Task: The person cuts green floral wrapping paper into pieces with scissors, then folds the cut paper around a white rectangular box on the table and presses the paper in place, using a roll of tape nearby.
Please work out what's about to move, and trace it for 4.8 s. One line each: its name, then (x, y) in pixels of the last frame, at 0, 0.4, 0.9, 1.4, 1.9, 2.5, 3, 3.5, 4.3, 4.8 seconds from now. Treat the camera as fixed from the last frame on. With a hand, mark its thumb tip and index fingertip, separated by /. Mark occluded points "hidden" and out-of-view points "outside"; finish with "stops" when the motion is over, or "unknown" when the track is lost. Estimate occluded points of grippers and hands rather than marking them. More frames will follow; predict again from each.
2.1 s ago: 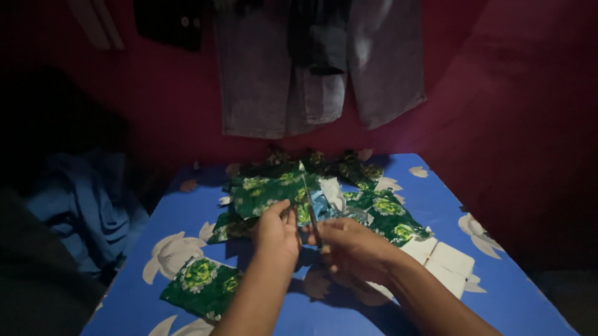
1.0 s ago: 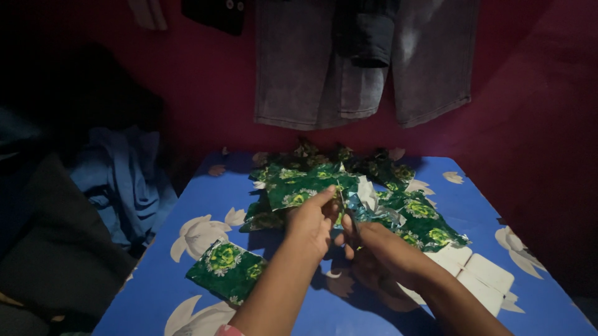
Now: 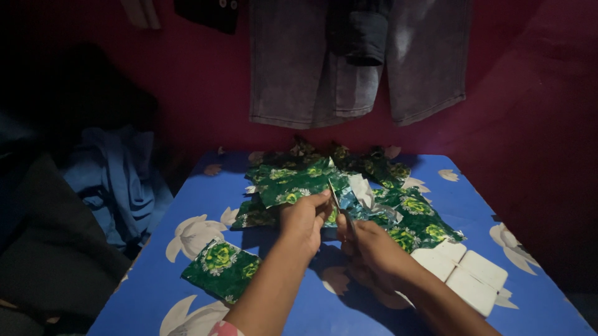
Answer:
scissors with dark handles: (341, 210) (348, 208) (349, 208) (352, 207) (354, 206) (354, 204) (357, 205) (361, 200) stops
green floral wrapping paper sheet: (295, 186) (304, 187) (308, 186) (312, 186) (316, 186) (318, 186) (318, 179) (318, 174) (322, 170) (323, 170)
left hand: (326, 194)/(321, 188) (334, 196)/(330, 194) (335, 195)/(333, 195) (342, 198)/(339, 198) (344, 199)/(343, 203) (345, 201)/(347, 202) (346, 205)/(347, 208) (343, 206)/(348, 206) (342, 212)/(349, 213) (341, 216)/(350, 214)
right hand: (341, 216)/(350, 241) (347, 210)/(353, 239) (348, 212)/(358, 240) (349, 207)/(357, 238) (351, 206)/(357, 236) (351, 206)/(359, 238) (354, 204)/(360, 237) (359, 200)/(364, 229) (358, 199)/(359, 229) (358, 199)/(356, 227)

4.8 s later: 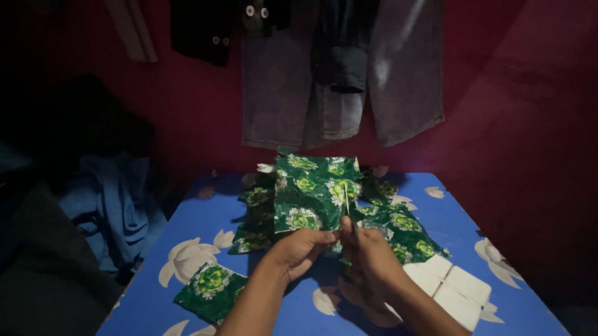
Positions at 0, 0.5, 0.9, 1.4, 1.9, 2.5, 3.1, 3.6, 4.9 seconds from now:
scissors with dark handles: (350, 216) (352, 216) (355, 212) (366, 213) (354, 220) (390, 212) (410, 211) (392, 221) (340, 247)
green floral wrapping paper sheet: (314, 190) (316, 191) (318, 189) (320, 202) (307, 206) (297, 193) (336, 193) (354, 192) (342, 199)
left hand: (333, 235)/(343, 233) (336, 237)/(343, 235) (338, 237)/(344, 236) (340, 241)/(350, 238) (273, 185)/(315, 192) (273, 200)/(284, 189) (254, 188)/(251, 185) (353, 216)/(350, 220) (320, 217)/(321, 210)
right hand: (348, 219)/(347, 245) (349, 216)/(352, 245) (352, 214)/(359, 242) (361, 206)/(359, 234) (350, 218)/(353, 250) (370, 201)/(367, 220) (380, 209)/(390, 206) (364, 215)/(373, 221) (326, 264)/(331, 274)

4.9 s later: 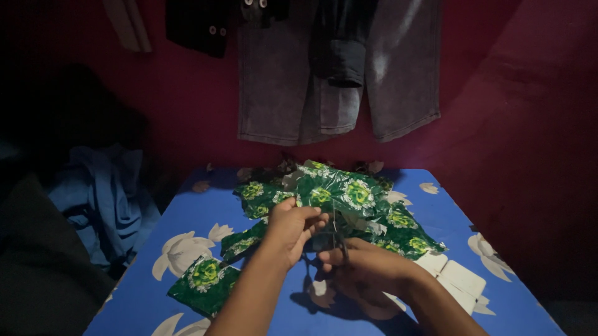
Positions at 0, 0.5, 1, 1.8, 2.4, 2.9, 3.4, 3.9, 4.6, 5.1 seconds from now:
scissors with dark handles: (337, 238) (334, 232) (334, 222) (333, 223) (334, 219) (335, 219) (330, 224) stops
left hand: (317, 209)/(317, 202) (320, 207)/(320, 210) (318, 202)/(316, 208) (318, 209)/(314, 212) (323, 213)/(321, 216) (324, 214)/(323, 219) (314, 191)/(311, 205) (311, 199)/(309, 208) (314, 202)/(314, 208) (313, 206)/(316, 209)
right hand: (324, 255)/(328, 265) (336, 225)/(327, 263) (339, 219)/(334, 247) (332, 224)/(343, 253) (335, 224)/(343, 254) (337, 222)/(346, 252) (326, 230)/(346, 253) stops

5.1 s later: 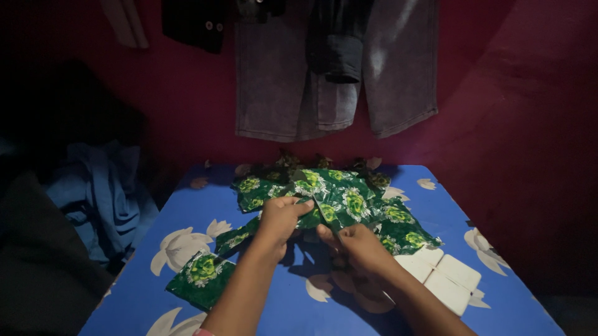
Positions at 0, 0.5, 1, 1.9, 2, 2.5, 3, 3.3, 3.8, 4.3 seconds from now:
scissors with dark handles: (326, 221) (325, 221) (326, 221) (322, 222) (322, 222) (324, 225) (328, 225) (324, 228) (341, 230) (355, 215)
green floral wrapping paper sheet: (335, 199) (336, 200) (336, 200) (333, 201) (333, 201) (333, 201) (332, 203) (326, 201) (311, 200) (306, 181)
left hand: (311, 203)/(314, 206) (311, 205)/(314, 207) (312, 201)/(313, 210) (306, 200)/(304, 209) (306, 200)/(304, 209) (307, 203)/(301, 214) (310, 207)/(301, 216) (292, 187)/(292, 199) (280, 184)/(243, 181) (258, 177)/(289, 197)
right hand: (320, 228)/(341, 252) (318, 228)/(341, 252) (316, 226)/(341, 251) (316, 229)/(338, 251) (317, 227)/(343, 249) (318, 229)/(343, 252) (322, 224)/(339, 248) (315, 233)/(340, 254) (337, 235)/(351, 213) (347, 218)/(359, 204)

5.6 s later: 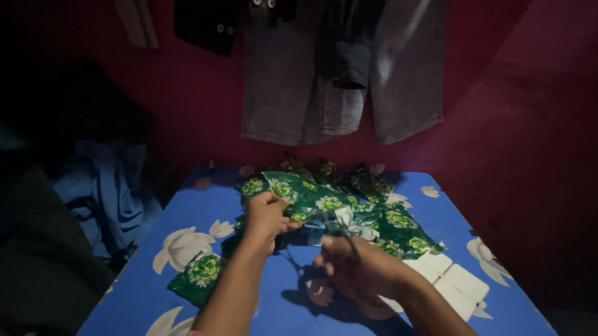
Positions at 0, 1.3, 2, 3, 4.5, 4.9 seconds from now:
scissors with dark handles: (340, 235) (320, 241) stops
left hand: (287, 199)/(292, 202) (296, 218)/(290, 222) (293, 221)/(284, 224) (299, 230)/(297, 225) (294, 222)/(294, 227) (295, 222)/(294, 225)
right hand: (328, 238)/(321, 261) (322, 240)/(333, 273) (317, 246)/(339, 277) (319, 241)/(338, 270) (319, 238)/(344, 267) (320, 237)/(340, 261)

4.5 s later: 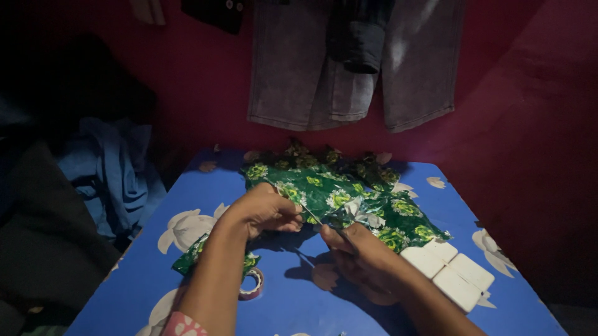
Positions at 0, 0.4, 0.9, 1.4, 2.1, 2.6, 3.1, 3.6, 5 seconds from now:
scissors with dark handles: (326, 227) (327, 225) (329, 224) (328, 229) (328, 226) (330, 226) (340, 229) (342, 221) (352, 225)
green floral wrapping paper sheet: (313, 192) (313, 191) (313, 192) (313, 192) (313, 190) (317, 194) (321, 194) (330, 190) (334, 196)
left hand: (299, 208)/(298, 213) (300, 208)/(299, 211) (306, 211)/(305, 212) (302, 213)/(303, 215) (299, 193)/(298, 202) (305, 203)/(302, 210) (306, 207)/(305, 213) (302, 180)/(307, 191) (311, 181)/(314, 182)
right hand: (325, 224)/(349, 254) (325, 223)/(346, 248) (331, 222)/(341, 250) (325, 232)/(354, 254) (326, 226)/(349, 255) (328, 227)/(349, 259) (331, 229)/(351, 253) (337, 225)/(356, 246) (354, 225)/(370, 253)

